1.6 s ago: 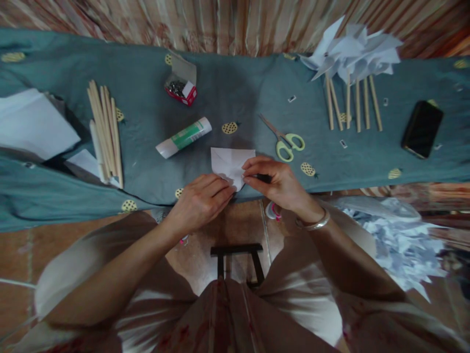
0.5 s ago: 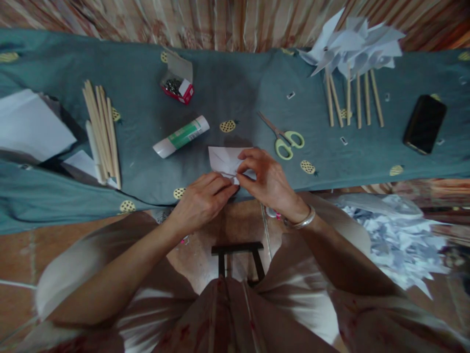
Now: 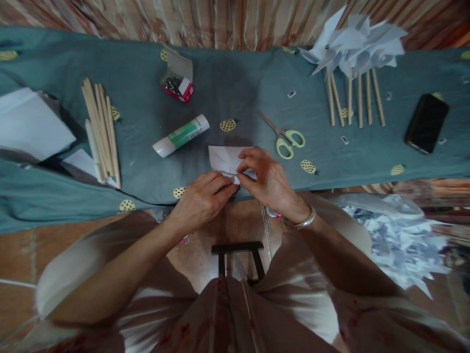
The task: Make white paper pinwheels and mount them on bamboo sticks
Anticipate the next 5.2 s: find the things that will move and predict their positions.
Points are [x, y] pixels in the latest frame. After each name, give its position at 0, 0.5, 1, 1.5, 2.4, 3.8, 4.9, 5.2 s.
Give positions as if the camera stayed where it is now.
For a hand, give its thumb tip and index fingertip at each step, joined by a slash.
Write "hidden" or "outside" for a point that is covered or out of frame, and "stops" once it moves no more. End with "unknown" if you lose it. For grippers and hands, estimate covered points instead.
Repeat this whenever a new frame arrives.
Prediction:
right hand: [239, 173]/[237, 176] [239, 173]/[237, 176] [239, 178]/[239, 176] [241, 180]/[241, 177] [243, 178]/[245, 178] [242, 172]/[239, 177] [241, 179]/[227, 178] [237, 183]/[223, 179]

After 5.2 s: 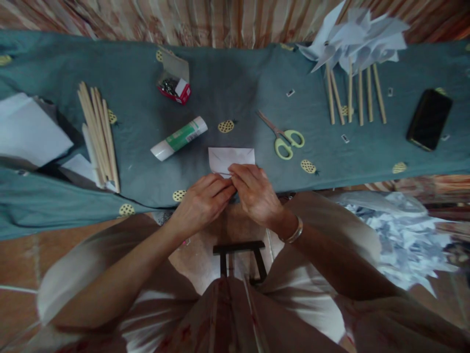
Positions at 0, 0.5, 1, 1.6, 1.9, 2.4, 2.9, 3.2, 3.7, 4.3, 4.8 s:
left hand: [232, 197]/[238, 191] [224, 190]/[232, 185] [212, 177]/[221, 172] [227, 188]/[228, 184] [229, 188]/[228, 184] [228, 195]/[231, 194] [228, 198]/[232, 194] [228, 200]/[239, 193] stops
right hand: [236, 184]/[223, 181] [253, 165]/[239, 149] [252, 169]/[240, 163] [245, 183]/[234, 172] [244, 186]/[233, 175] [248, 188]/[242, 184] [240, 183]/[239, 185] [235, 183]/[235, 186] [238, 182]/[237, 185] stops

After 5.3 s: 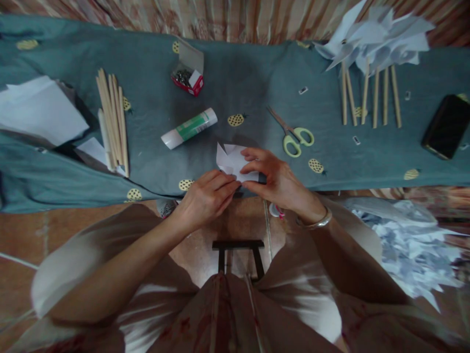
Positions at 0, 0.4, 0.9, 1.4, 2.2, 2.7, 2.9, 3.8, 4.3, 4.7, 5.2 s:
white paper pinwheel square: [234, 163] [234, 162] [235, 163] [234, 162] [235, 160] [237, 158] [236, 161] [235, 161] [242, 166] [245, 154] [246, 153]
left hand: [236, 191]/[241, 185] [235, 191]/[241, 185] [235, 191]/[241, 185] [235, 192]/[242, 186] [234, 191]/[239, 189] [235, 192]/[235, 190] [234, 191]/[238, 186] [234, 190]/[238, 185] [222, 174]/[227, 170] [225, 172]/[234, 164] [222, 161]/[228, 157]
right hand: [244, 182]/[241, 175] [243, 182]/[240, 176] [242, 182]/[240, 177] [242, 182]/[238, 177] [241, 181]/[226, 175] [239, 181]/[222, 174] [244, 179]/[228, 175] [252, 169]/[238, 161] [257, 158]/[255, 141] [260, 152]/[260, 143] [261, 152]/[259, 143]

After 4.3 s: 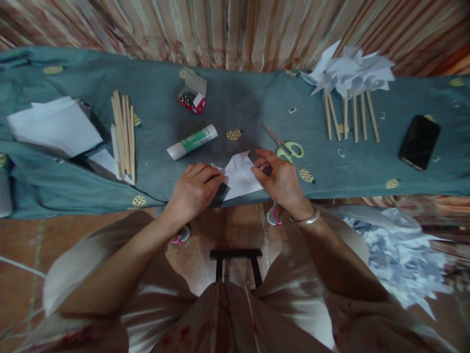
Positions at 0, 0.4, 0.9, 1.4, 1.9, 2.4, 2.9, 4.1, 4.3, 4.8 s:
white paper pinwheel square: [239, 176] [242, 165] [243, 165] [242, 161] [239, 161] [239, 161] [239, 161] [235, 166] [236, 168] [236, 170]
green and white glue stick: [194, 141] [194, 141] [194, 141] [194, 140] [202, 138] [238, 144] [274, 138] [247, 150] [246, 149] [242, 154]
white glue stick cap: [174, 152] [174, 152] [174, 152] [177, 153] [180, 153] [212, 158] hidden hidden hidden hidden
left hand: [221, 182]/[226, 179] [224, 181]/[232, 174] [222, 171]/[227, 167] [198, 153]/[194, 132] [202, 148]/[199, 142] [232, 156]/[230, 146] [214, 159]/[220, 146] [228, 176]/[234, 177] stops
right hand: [253, 168]/[251, 153] [256, 163]/[256, 155] [257, 163]/[255, 155] [261, 154]/[258, 143] [246, 147]/[243, 138] [242, 135]/[239, 144] [274, 130]/[269, 146] [237, 164]/[244, 152] [236, 163]/[242, 151] [236, 166]/[240, 157]

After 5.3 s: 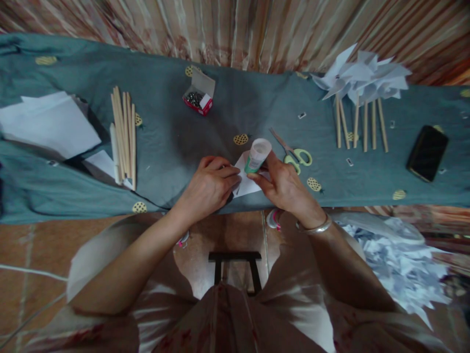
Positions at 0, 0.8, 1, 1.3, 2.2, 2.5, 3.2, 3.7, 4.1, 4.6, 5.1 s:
white paper pinwheel square: [245, 176] [246, 174] [246, 175] [246, 179] [250, 178] [254, 172] [244, 178] stops
green and white glue stick: [257, 157] [263, 154] [259, 154] [252, 157] [255, 156] [295, 146] [295, 142] [252, 157] [248, 155] [247, 155] [241, 158]
white glue stick cap: hidden hidden hidden hidden hidden hidden [204, 181] [205, 177] [211, 167] stops
left hand: [235, 184]/[241, 183] [236, 184]/[242, 184] [236, 184]/[242, 184] [236, 183]/[242, 184] [237, 181]/[241, 182] [234, 182]/[242, 181] [207, 189]/[212, 169] [214, 176]/[214, 171] [222, 177]/[220, 159] stops
right hand: [248, 174]/[252, 160] [249, 170]/[257, 157] [247, 169]/[253, 156] [243, 169]/[249, 162] [249, 173]/[253, 162] [274, 158]/[279, 154] [304, 130]/[292, 140] [258, 154]/[259, 153] [253, 154]/[254, 152] [251, 153]/[255, 153] [241, 160]/[247, 157]

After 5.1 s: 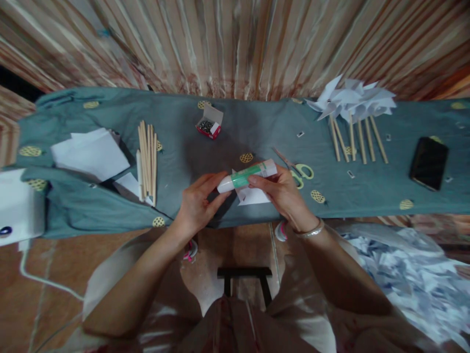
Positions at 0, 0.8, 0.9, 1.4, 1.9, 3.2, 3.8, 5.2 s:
white paper pinwheel square: [252, 193] [254, 184] [255, 184] [264, 187] [266, 189] [265, 189] [264, 189] [261, 189]
green and white glue stick: [248, 176] [219, 172] stops
white glue stick cap: [224, 184] [202, 180] stops
left hand: [229, 191]/[229, 175] [218, 181]/[217, 166] [224, 187]/[225, 169] [252, 201]/[253, 199] [260, 207]/[261, 202] [257, 206]/[262, 203] [257, 206]/[262, 203] [255, 208]/[257, 202]
right hand: [248, 178]/[253, 174] [264, 189]/[259, 190] [266, 194]/[260, 194] [270, 201]/[265, 200] [265, 206]/[265, 208] [270, 200]/[265, 202] [269, 205]/[255, 197] [277, 198]/[265, 191]

